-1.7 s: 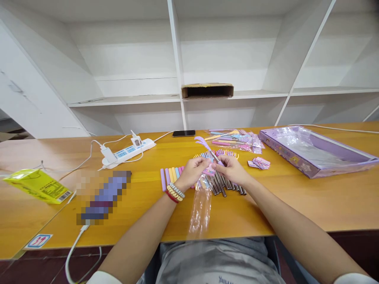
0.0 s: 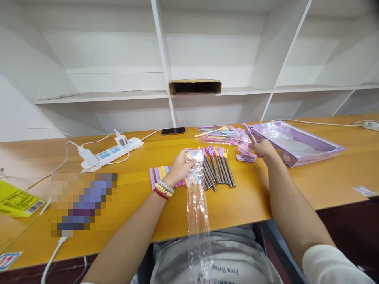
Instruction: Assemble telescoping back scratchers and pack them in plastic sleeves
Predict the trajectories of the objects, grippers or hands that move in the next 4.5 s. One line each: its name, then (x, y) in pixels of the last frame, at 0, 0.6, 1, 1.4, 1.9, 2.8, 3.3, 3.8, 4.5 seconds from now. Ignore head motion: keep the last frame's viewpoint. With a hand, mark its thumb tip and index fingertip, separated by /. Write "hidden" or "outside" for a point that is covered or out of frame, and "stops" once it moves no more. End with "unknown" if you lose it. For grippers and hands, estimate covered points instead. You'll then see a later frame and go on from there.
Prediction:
purple telescoping back scratcher: hidden (221, 141) (209, 152) (206, 149) (208, 147) (257, 145) (284, 125) (272, 107) (206, 152)
clear plastic sleeve: (198, 209) (204, 211) (205, 210) (201, 208) (200, 206) (274, 181) (292, 140) hidden hidden
purple handle grip: hidden (229, 158) (221, 173) (214, 161) (213, 160) (266, 156) hidden hidden (197, 162)
left hand: (197, 161)/(194, 152) (198, 162)/(196, 155) (197, 160)/(199, 157) (200, 161)/(199, 162) (200, 161)/(198, 169) (202, 156)/(203, 156) (196, 155)/(193, 156) (196, 156)/(193, 156) (201, 163)/(202, 162)

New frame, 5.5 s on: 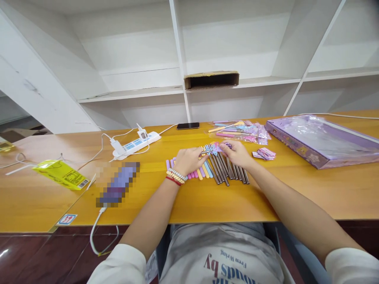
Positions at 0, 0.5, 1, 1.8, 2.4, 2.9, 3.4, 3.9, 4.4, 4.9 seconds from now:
purple telescoping back scratcher: (212, 151) (220, 135) (219, 136) (210, 139) (221, 142) (208, 137) (210, 146) (211, 145) (215, 135) (214, 140)
purple handle grip: (197, 155) (150, 144) (149, 143) (148, 144) (147, 149) (167, 142) (191, 147) (193, 146) (159, 143) (148, 147)
left hand: (207, 154)/(199, 155) (157, 141)/(158, 146) (149, 139)/(145, 136) (120, 141)/(132, 138) (120, 145)/(133, 143) (152, 135)/(153, 141) (193, 145)/(192, 147) (202, 149)/(195, 150) (154, 140)/(155, 148) (137, 143)/(137, 149)
right hand: (221, 143)/(221, 149) (296, 118)/(301, 128) (307, 121)/(298, 125) (326, 128)/(297, 124) (306, 127)/(293, 129) (264, 121)/(258, 126) (222, 146)/(223, 147) (224, 145)/(226, 145) (280, 118)/(284, 122) (308, 121)/(305, 125)

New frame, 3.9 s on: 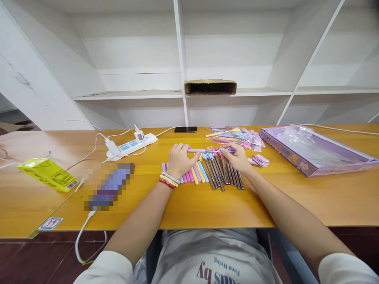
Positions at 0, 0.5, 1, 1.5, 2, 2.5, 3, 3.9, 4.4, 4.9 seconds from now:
purple telescoping back scratcher: (208, 151) (212, 140) (211, 145) (211, 153) (216, 150) (212, 151) (211, 151) (212, 144) (207, 145) (205, 144)
purple handle grip: (190, 151) (156, 146) (145, 150) (145, 152) (145, 153) (139, 154) (187, 153) (158, 150) (140, 148) (139, 148)
left hand: (200, 154)/(192, 155) (152, 143)/(151, 151) (134, 145)/(133, 151) unknown
right hand: (221, 151)/(222, 151) (273, 128)/(277, 132) (299, 132)/(296, 136) (297, 135)/(293, 133) (303, 136)/(298, 133) (324, 135)/(284, 133) (251, 138)/(233, 137) (265, 137)/(270, 136) (288, 133)/(288, 135) (318, 130)/(285, 132)

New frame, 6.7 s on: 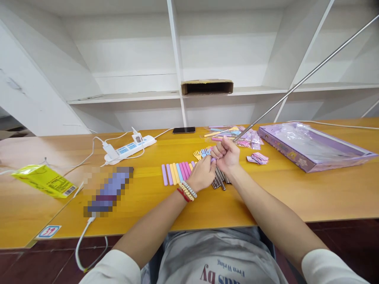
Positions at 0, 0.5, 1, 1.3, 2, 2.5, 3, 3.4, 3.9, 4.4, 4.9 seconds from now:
purple telescoping back scratcher: (299, 84) (284, 89) (285, 102) (271, 116) (266, 106) (277, 103) (278, 110) (273, 111) (280, 99) (285, 113) (306, 122)
purple handle grip: (213, 160) (214, 163) (213, 162) (206, 162) (212, 165) (215, 161) (210, 160) (211, 160) (214, 164) (211, 163) (158, 180)
left hand: (216, 162)/(214, 164) (223, 167)/(214, 165) (225, 167)/(212, 164) (220, 169)/(206, 161) (222, 168)/(212, 164) (226, 163)/(213, 161) (222, 167)/(209, 161) (222, 168)/(211, 162) (224, 166)/(215, 162) (230, 164)/(214, 170) (164, 170)/(163, 178)
right hand: (223, 136)/(227, 150) (213, 143)/(227, 149) (217, 142)/(230, 149) (223, 139)/(223, 148) (213, 144)/(225, 151) (218, 139)/(231, 147) (222, 141)/(226, 147) (225, 141)/(226, 147) (216, 145)/(229, 150) (230, 135)/(243, 142) (284, 122)/(293, 131)

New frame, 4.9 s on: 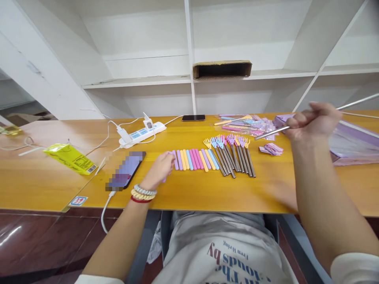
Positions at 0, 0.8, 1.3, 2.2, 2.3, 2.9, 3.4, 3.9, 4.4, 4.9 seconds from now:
purple telescoping back scratcher: (338, 109) (296, 93) (287, 102) (245, 139) (238, 139) (225, 134) (228, 138) (230, 142) (233, 157) (246, 146)
left hand: (175, 156)/(173, 163) (171, 150)/(167, 158) (239, 153)/(233, 158) (175, 143)/(169, 147) (168, 142)/(167, 143) (149, 121)/(148, 124) (187, 129)/(193, 126) (218, 151)/(220, 147) (230, 167)/(237, 157) (235, 167)/(236, 156)
right hand: (309, 110)/(319, 119) (259, 129)/(268, 137) (252, 124)/(251, 136) (340, 124)/(337, 125) (341, 128)/(339, 131) (343, 119)/(323, 117) (285, 120)/(264, 115) unknown

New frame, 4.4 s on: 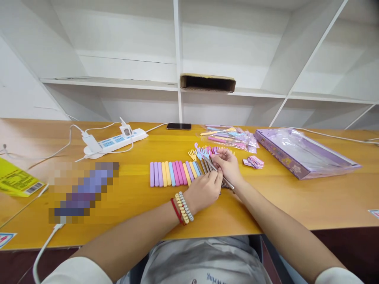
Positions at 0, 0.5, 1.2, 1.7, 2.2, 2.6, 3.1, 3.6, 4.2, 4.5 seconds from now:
purple telescoping back scratcher: (220, 172) (232, 160) (229, 170) (232, 170) (226, 170) (226, 170) (226, 170) (226, 170) hidden hidden
yellow back scratcher in plastic sleeve: (218, 132) (218, 132) (218, 132) (218, 132) (218, 132) (215, 131) (214, 132) (215, 136) (209, 176) (189, 136)
left hand: (217, 182)/(224, 171) (221, 183)/(223, 170) (224, 194)/(223, 185) (216, 181)/(218, 177) (209, 177)/(208, 176) (210, 177)/(207, 176) (211, 178)/(210, 176) (196, 157)/(196, 149) (212, 183)/(204, 186) (204, 155)/(200, 160)
right hand: (212, 156)/(218, 153) (224, 153)/(226, 152) (222, 161)/(224, 157) (231, 151)/(230, 150) (237, 142)/(237, 137) (230, 136)/(226, 131) (222, 133)/(219, 131) (230, 136)/(226, 135) (219, 159)/(209, 158) (216, 161)/(212, 156)

